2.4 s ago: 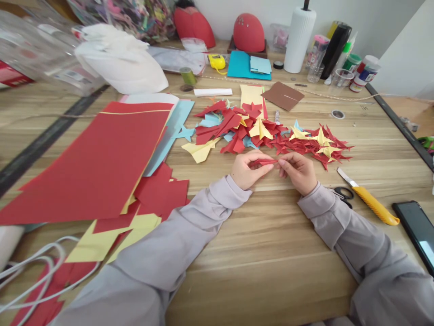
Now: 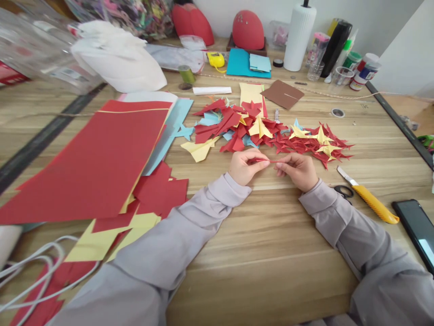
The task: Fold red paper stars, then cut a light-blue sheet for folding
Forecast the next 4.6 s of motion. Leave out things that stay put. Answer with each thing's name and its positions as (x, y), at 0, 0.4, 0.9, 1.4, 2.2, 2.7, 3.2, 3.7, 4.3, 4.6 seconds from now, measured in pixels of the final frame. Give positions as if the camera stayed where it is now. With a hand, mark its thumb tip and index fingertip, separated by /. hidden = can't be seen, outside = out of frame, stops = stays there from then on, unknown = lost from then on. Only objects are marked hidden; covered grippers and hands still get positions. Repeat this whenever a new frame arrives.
red paper star: (271, 162) (271, 159) (271, 161) (272, 165) (283, 155) (297, 75) (283, 72) (286, 78) (296, 90) (304, 113)
left hand: (272, 162)/(270, 163) (270, 160)/(268, 161) (270, 162)/(269, 163) (272, 164)/(270, 166) (286, 153)/(286, 158) (310, 55)/(318, 71) (276, 61)/(283, 73) (285, 75)/(287, 87) (310, 91)/(303, 69) (300, 117)/(310, 116)
right hand: (275, 165)/(277, 165) (278, 163)/(281, 165) (276, 165)/(278, 164) (279, 163)/(279, 168) (289, 155)/(288, 159) (311, 81)/(309, 85) (314, 66)/(309, 72) (304, 75)/(290, 87) (324, 77)/(316, 98) (312, 126)/(309, 111)

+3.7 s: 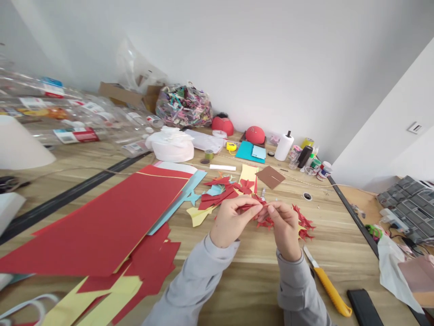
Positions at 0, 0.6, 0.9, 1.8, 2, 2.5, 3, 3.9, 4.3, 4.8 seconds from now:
red paper star: (262, 206) (264, 216) (267, 225) (268, 230) (269, 233) (272, 231) (271, 231) (266, 223) (266, 223) (270, 219)
left hand: (262, 206)/(263, 209) (269, 219)/(268, 207) (265, 228)/(269, 228) (268, 233)/(269, 236) (272, 235)/(271, 240) (268, 229)/(270, 231) (270, 230)/(269, 236) (273, 229)/(271, 222) (272, 229)/(269, 220) (273, 226)/(268, 216)
right hand: (269, 207)/(264, 209) (274, 214)/(272, 219) (270, 231)/(270, 224) (266, 237)/(269, 230) (268, 237)/(271, 237) (271, 235)/(275, 227) (269, 235)/(274, 234) (270, 225)/(270, 224) (270, 224)/(269, 230) (274, 220)/(273, 228)

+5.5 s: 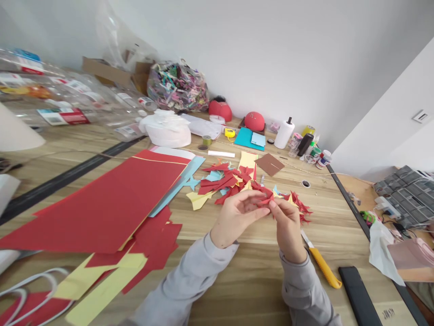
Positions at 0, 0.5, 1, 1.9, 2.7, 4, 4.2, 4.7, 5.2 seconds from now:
left hand: (270, 208)/(265, 194) (264, 208)/(262, 206) (266, 209)/(263, 204) (262, 203)/(259, 196) (258, 198)/(256, 198) (262, 206)/(262, 206) (261, 205)/(261, 205) (262, 207)/(259, 204) (263, 204)/(259, 202)
right hand: (270, 204)/(265, 209) (269, 204)/(268, 202) (266, 206)/(267, 208) (274, 205)/(272, 194) (277, 206)/(267, 203) (272, 207)/(271, 205) (270, 208)/(269, 206) (270, 211)/(269, 209) (271, 207)/(270, 205)

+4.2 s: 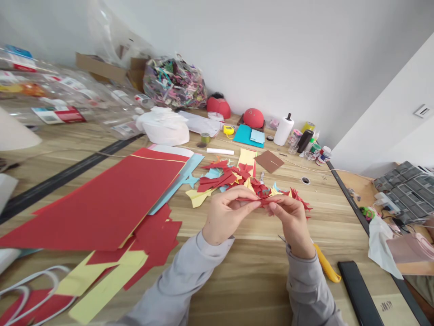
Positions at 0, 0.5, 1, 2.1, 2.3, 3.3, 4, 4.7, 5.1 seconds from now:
right hand: (269, 205)/(268, 203) (269, 208)/(268, 206) (270, 204)/(269, 202) (284, 199)/(283, 196) (274, 203)/(273, 200) (268, 206)/(269, 199) (268, 205)/(269, 202) stops

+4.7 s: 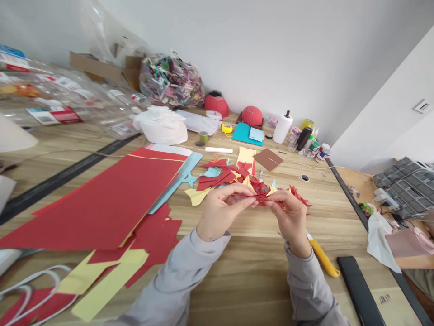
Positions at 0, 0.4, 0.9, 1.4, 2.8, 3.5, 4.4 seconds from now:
left hand: (256, 199)/(254, 197) (256, 199)/(253, 197) (257, 198)/(252, 197) (255, 196)/(251, 195) (255, 197)/(252, 194) (263, 204)/(261, 193) (265, 208)/(265, 204)
right hand: (267, 202)/(267, 202) (266, 202)/(267, 202) (268, 200)/(267, 200) (278, 191)/(270, 200) (272, 195)/(269, 206) (269, 201)/(265, 205) (263, 205)/(259, 204)

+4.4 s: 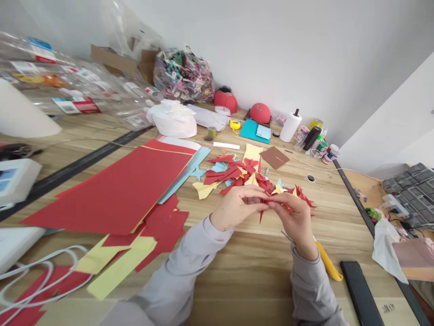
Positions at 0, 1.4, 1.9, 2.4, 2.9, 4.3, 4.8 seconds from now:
red paper star: (264, 204) (252, 214) (249, 214) (248, 212) (248, 209) (252, 210) (252, 211)
black-handled scissors: hidden (287, 240) (279, 240) (270, 227) (271, 233) (265, 235) (264, 236)
left hand: (272, 206)/(272, 202) (255, 221)/(258, 219) (253, 222)/(256, 219) (252, 217)/(255, 214) (251, 214)/(254, 212) (250, 216)/(257, 216) (250, 216)/(257, 216)
right hand: (270, 203)/(266, 201) (295, 248)/(289, 239) (283, 253)/(277, 240) (279, 222)/(263, 224) (283, 233)/(264, 237) (270, 236)/(259, 238) (268, 239)/(259, 241)

